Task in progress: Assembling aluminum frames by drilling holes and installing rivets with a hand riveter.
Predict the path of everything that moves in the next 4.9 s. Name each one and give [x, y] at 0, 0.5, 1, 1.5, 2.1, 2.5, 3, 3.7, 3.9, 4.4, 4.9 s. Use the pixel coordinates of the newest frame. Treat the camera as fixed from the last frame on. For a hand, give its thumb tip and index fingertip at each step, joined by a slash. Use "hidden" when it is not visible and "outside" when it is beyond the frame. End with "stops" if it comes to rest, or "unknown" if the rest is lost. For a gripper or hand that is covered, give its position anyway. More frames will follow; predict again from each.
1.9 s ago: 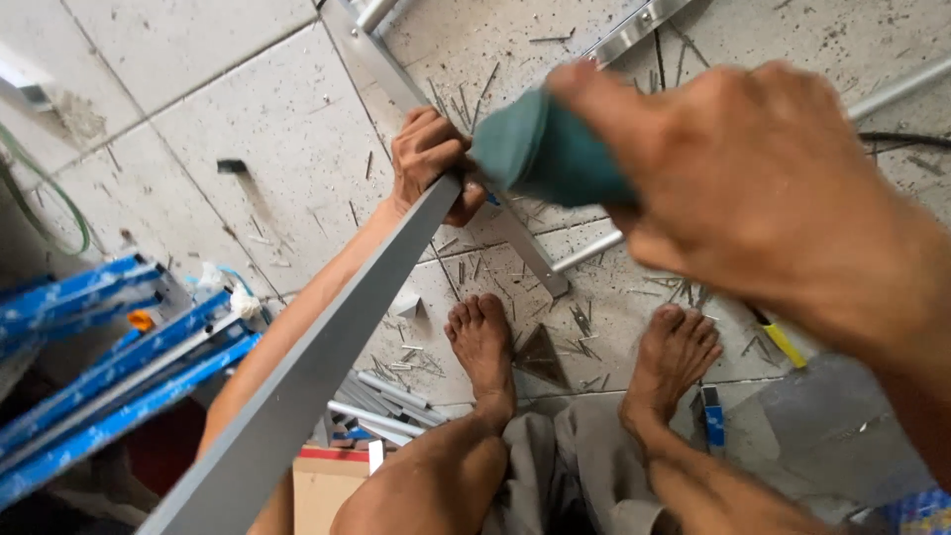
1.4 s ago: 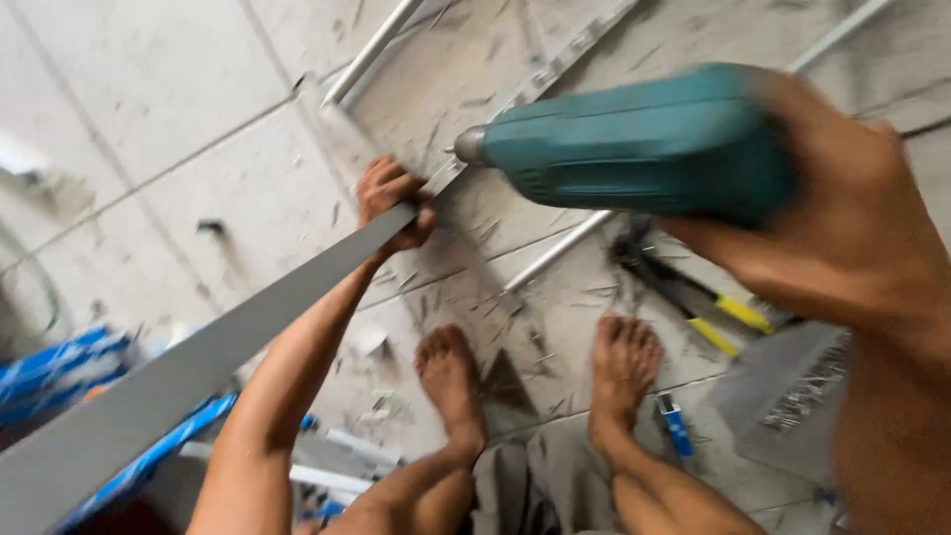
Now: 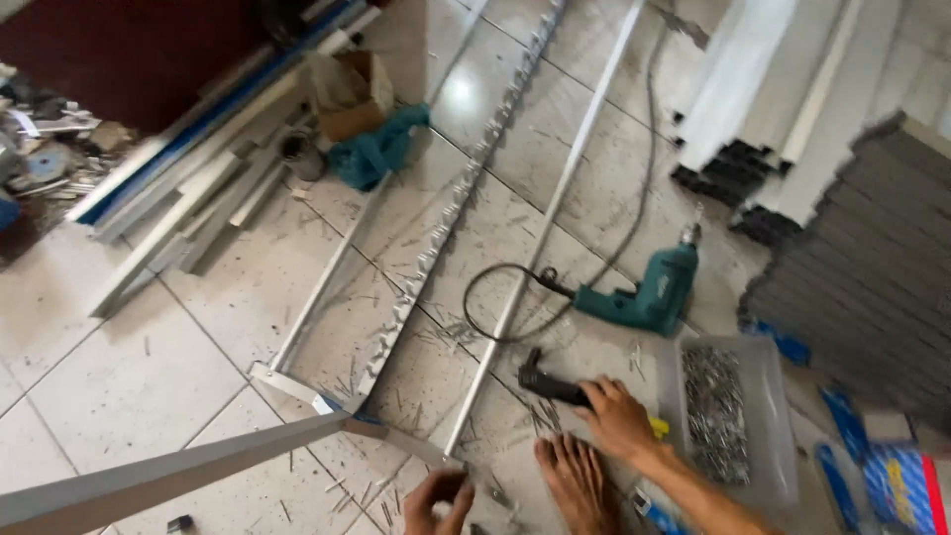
black hand riveter with yellow grips: [580, 395] [464, 471] [475, 521] outside [433, 512] [496, 406] [449, 407] [442, 395] [429, 386] [443, 406] [433, 410]
aluminum rack frame with hook rail: [446, 223] [446, 223] [446, 223] [446, 223] [446, 223] [446, 223] [420, 293] [433, 308] [449, 274] stops
small silver rivet: hidden hidden hidden [434, 510] [431, 408] [430, 361] [389, 385] hidden hidden hidden hidden
left hand: [587, 454]/[570, 446] [498, 454]/[493, 446] [494, 523]/outside outside [459, 484]/[458, 480] [427, 437]/[422, 444] [387, 394]/[357, 397] [393, 399]/[360, 411] [413, 411]/[425, 413] [382, 382]/[420, 387] [367, 389]/[406, 389]
right hand: [581, 411]/[578, 384] [702, 412]/[705, 403] [731, 430]/[733, 422] [434, 493]/[423, 488] [455, 502]/[453, 426] [468, 435]/[479, 418] [434, 415]/[445, 390] [444, 410]/[442, 380] [430, 400]/[419, 353] [464, 446]/[485, 445] [452, 453]/[481, 447]

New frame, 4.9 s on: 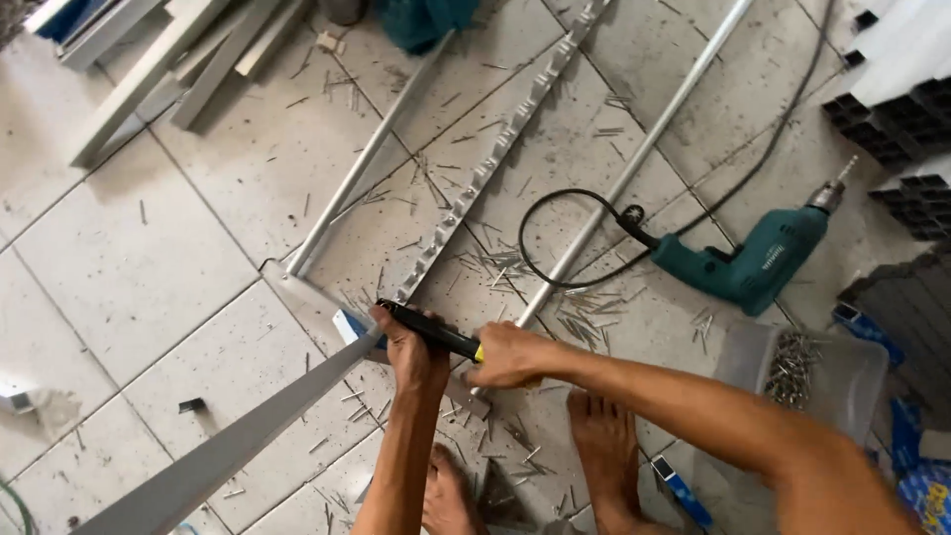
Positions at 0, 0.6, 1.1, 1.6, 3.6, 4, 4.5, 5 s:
teal electric drill: [761, 263] [761, 263] [761, 263] [761, 263] [508, 307] [473, 309] [457, 292] [444, 260]
black hand riveter with yellow grips: [446, 339] [450, 348] [456, 343] [675, 367] [518, 357] stops
aluminum rack frame with hook rail: [483, 171] [483, 171] [483, 171] [483, 171] [456, 250] stops
left hand: [370, 307]/[413, 309] [374, 323]/[412, 312] [380, 294]/[424, 302] [518, 388]/[505, 381] [416, 338]/[383, 335] [407, 337]/[381, 330] stops
right hand: [464, 386]/[490, 375] [470, 412]/[483, 374] [467, 371]/[480, 372] [666, 440]/[678, 445] [573, 344]/[565, 279] [551, 344]/[543, 284] [538, 331]/[519, 263] [521, 290]/[488, 227]

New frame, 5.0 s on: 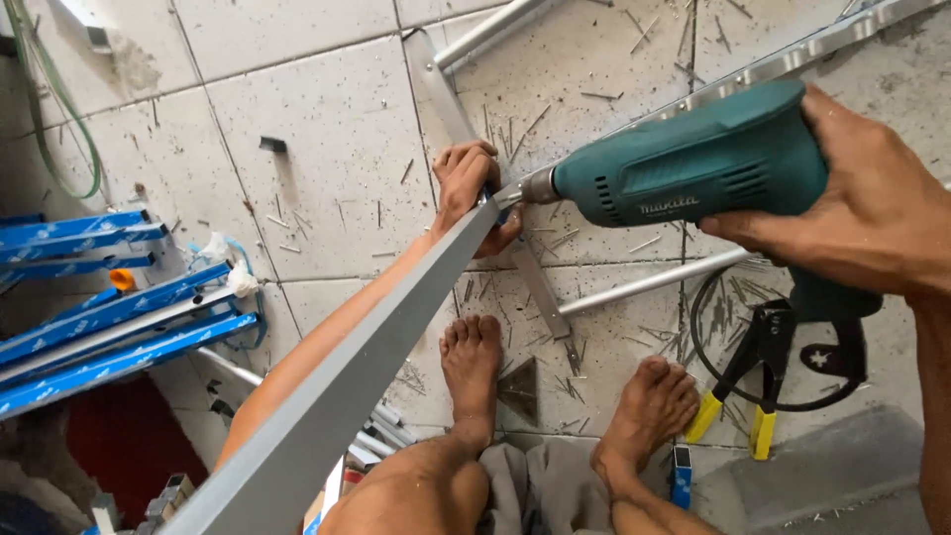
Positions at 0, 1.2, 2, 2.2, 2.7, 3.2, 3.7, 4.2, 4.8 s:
right hand: [724, 233]/[735, 120] [736, 214]/[749, 118] [741, 219]/[755, 127] [743, 219]/[755, 133] [739, 219]/[748, 123] [738, 225]/[745, 126] [743, 223]/[749, 131] stops

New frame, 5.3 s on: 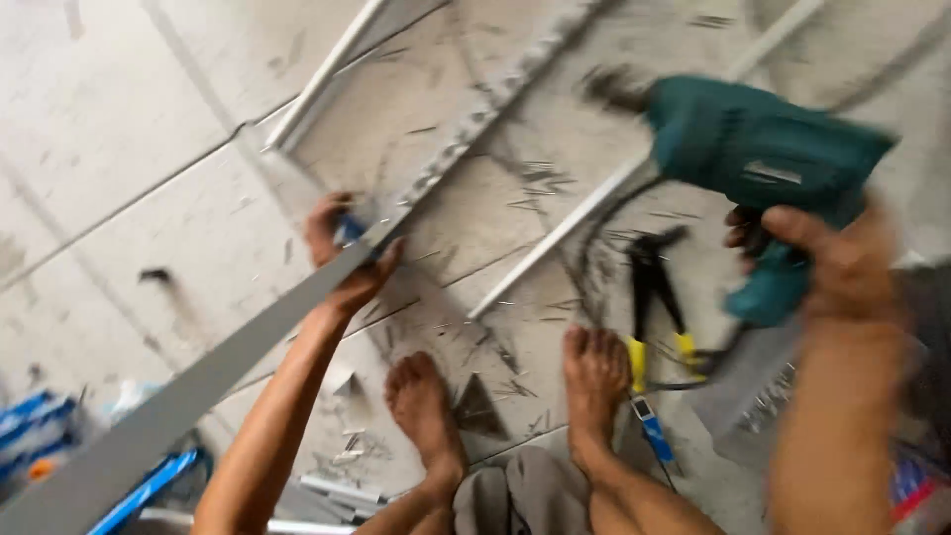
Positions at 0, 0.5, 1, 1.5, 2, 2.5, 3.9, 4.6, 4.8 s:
teal electric drill: [765, 156] [875, 189] [851, 219] stops
black hand riveter with yellow grips: [657, 305] [657, 305] [682, 310] [594, 504] [564, 456] [479, 455] [507, 300] [489, 260] [485, 263]
aluminum rack frame with hook rail: [475, 126] [591, 8] [591, 8] [591, 8] [591, 8] [591, 8] [591, 8] [493, 111] [481, 124]
small silver rivet: hidden hidden hidden hidden [800, 348] [495, 483] [409, 244] hidden hidden
left hand: [400, 242]/[351, 206] [361, 319]/[328, 308] [471, 367]/[465, 357] [563, 423]/[599, 377] [571, 429]/[555, 402] [489, 434]/[469, 423] [430, 304]/[395, 281] [450, 282]/[428, 249] [448, 273]/[418, 254]
right hand: [767, 227]/[758, 181] [835, 197]/[821, 182] [620, 280]/[667, 234] [749, 434]/[753, 368] [812, 350]/[814, 342] [517, 464]/[505, 448] [479, 299]/[487, 257] [464, 280]/[470, 231] [459, 269]/[454, 238]

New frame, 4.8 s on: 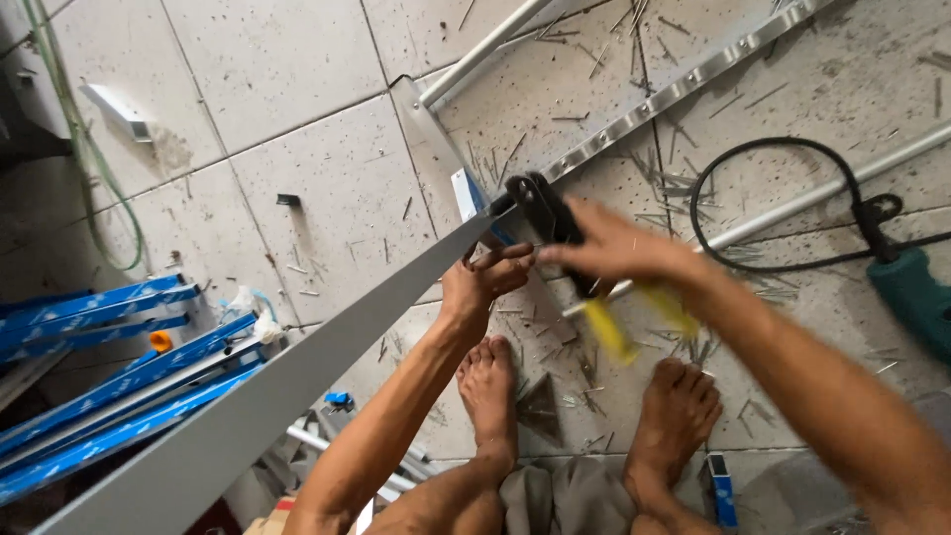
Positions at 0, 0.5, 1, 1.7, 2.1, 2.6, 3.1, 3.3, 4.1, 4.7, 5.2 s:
teal electric drill: [921, 302] [921, 302] [921, 302] [921, 302] [921, 302] [921, 302] [921, 302] [945, 295] outside stops
black hand riveter with yellow grips: [572, 253] [565, 269] [567, 285] [583, 280] [562, 291] [702, 352] [794, 459] stops
aluminum rack frame with hook rail: [632, 116] [653, 128] [653, 128] [653, 128] [653, 128] [653, 128] [797, 75] [866, 64] hidden outside hidden
left hand: [528, 257]/[500, 235] [545, 188]/[496, 208] [536, 188]/[501, 204] [533, 198]/[489, 213] [534, 197]/[496, 208] [463, 271]/[417, 241] [429, 212]/[431, 231] [416, 222]/[419, 249] outside [758, 133]/[722, 166] outside/[889, 157]
right hand: [542, 254]/[541, 227] [546, 307]/[558, 267] [580, 322]/[605, 308] [578, 329]/[586, 308] [540, 331]/[555, 334] [657, 374]/[683, 375] [768, 253]/[871, 204] [766, 240]/[770, 231] unknown

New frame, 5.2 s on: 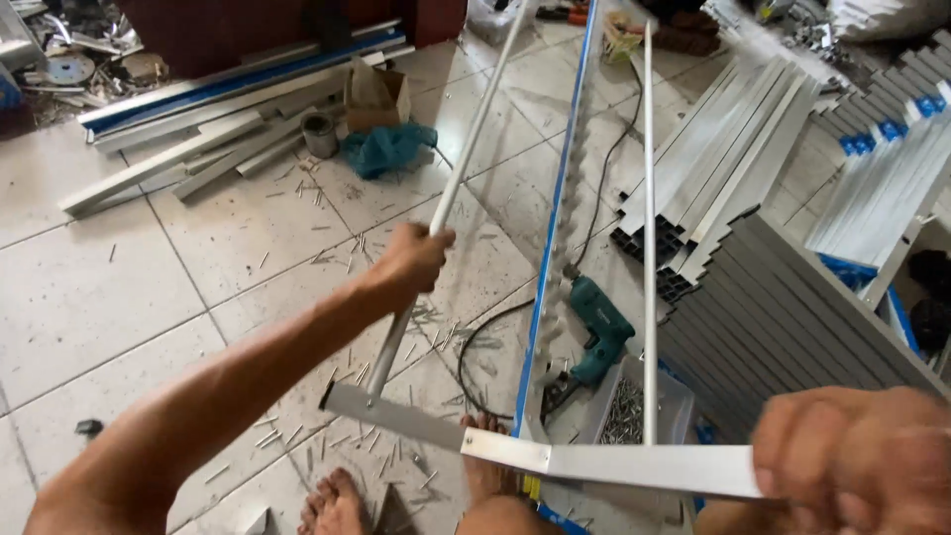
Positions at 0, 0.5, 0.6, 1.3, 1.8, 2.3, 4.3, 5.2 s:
aluminum rack frame with hook rail: [562, 223] [686, 159] [721, 143] [826, 110] [610, 132] [391, 171] [331, 346] [441, 265]
left hand: [451, 229]/[449, 246] [573, 160]/[563, 178] [611, 166]/[603, 184] [729, 27]/[701, 50] outside/[272, 13] outside/[1, 365] outside [280, 423]/[258, 413]
right hand: [852, 491]/[856, 508] [471, 442]/[467, 413] [462, 438]/[458, 411] unknown

